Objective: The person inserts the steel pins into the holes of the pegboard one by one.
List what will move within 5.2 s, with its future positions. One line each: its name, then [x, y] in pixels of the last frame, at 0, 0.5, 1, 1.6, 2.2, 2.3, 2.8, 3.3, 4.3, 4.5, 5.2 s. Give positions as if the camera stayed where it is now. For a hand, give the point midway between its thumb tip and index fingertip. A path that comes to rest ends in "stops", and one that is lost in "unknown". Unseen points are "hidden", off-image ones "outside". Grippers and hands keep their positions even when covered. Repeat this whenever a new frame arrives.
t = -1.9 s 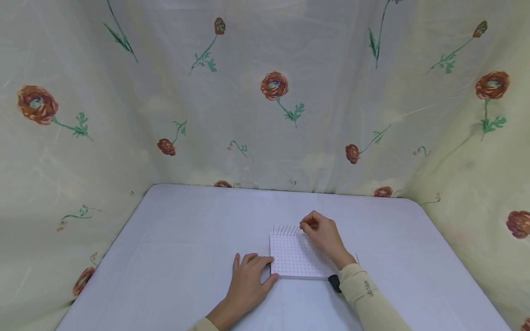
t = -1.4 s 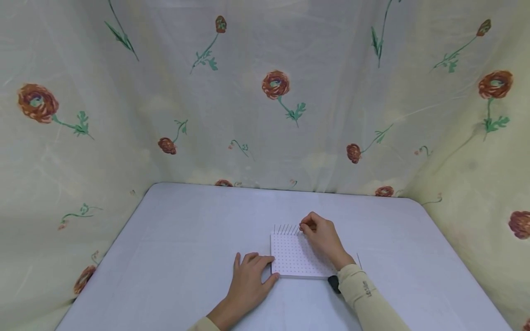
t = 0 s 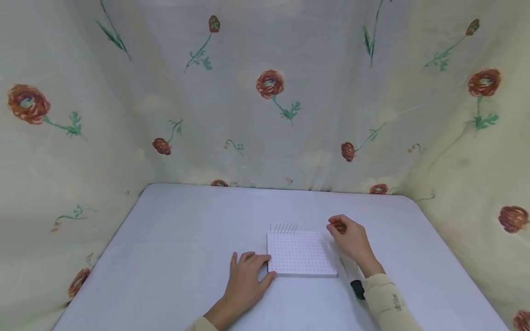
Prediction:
thin steel pin: [354, 257] [354, 257] [354, 257] [355, 258] [350, 256] [350, 256] [355, 258] [355, 257] [354, 258] [355, 252] [358, 230]
right hand: [330, 220] [353, 233] [354, 251] [354, 253] [353, 251] [353, 251] [361, 251] [362, 254] [363, 256] [364, 256] [361, 236]

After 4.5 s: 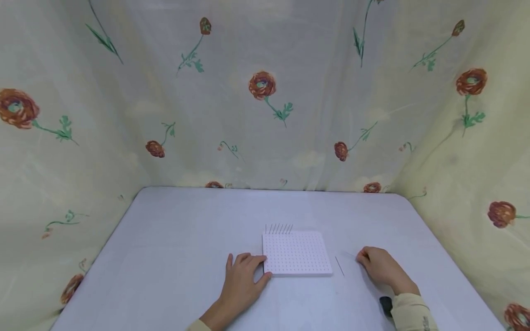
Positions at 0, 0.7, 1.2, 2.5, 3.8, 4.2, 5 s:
thin steel pin: [349, 250] [352, 229] [342, 227] [306, 223] [293, 229] stops
right hand: [359, 254] [355, 235] [350, 224] [313, 213] [298, 221] [303, 221] [341, 253]

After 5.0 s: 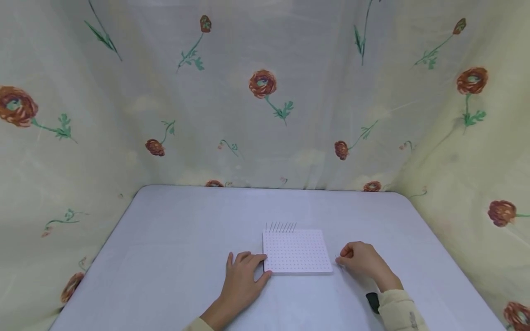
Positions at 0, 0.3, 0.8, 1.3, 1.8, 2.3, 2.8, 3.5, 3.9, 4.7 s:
thin steel pin: [340, 265] [340, 264] [339, 251] [345, 252] [344, 252] [343, 251] [343, 251] [340, 239] [337, 231] [332, 224]
right hand: [341, 252] [342, 257] [342, 244] [351, 247] [351, 249] [351, 250] [352, 252] [352, 239] [348, 228] [341, 215]

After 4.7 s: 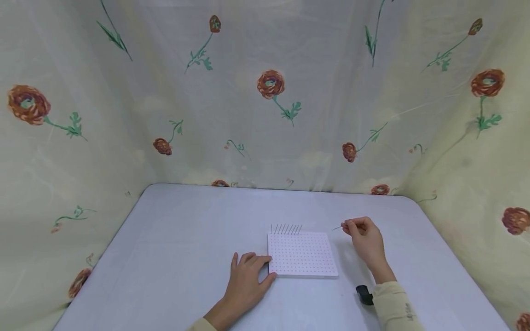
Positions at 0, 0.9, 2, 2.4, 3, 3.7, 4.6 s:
thin steel pin: [339, 227] [315, 222] [304, 227] stops
right hand: [348, 218] [323, 212] [311, 215] [310, 216] [308, 217] [309, 218] [306, 222]

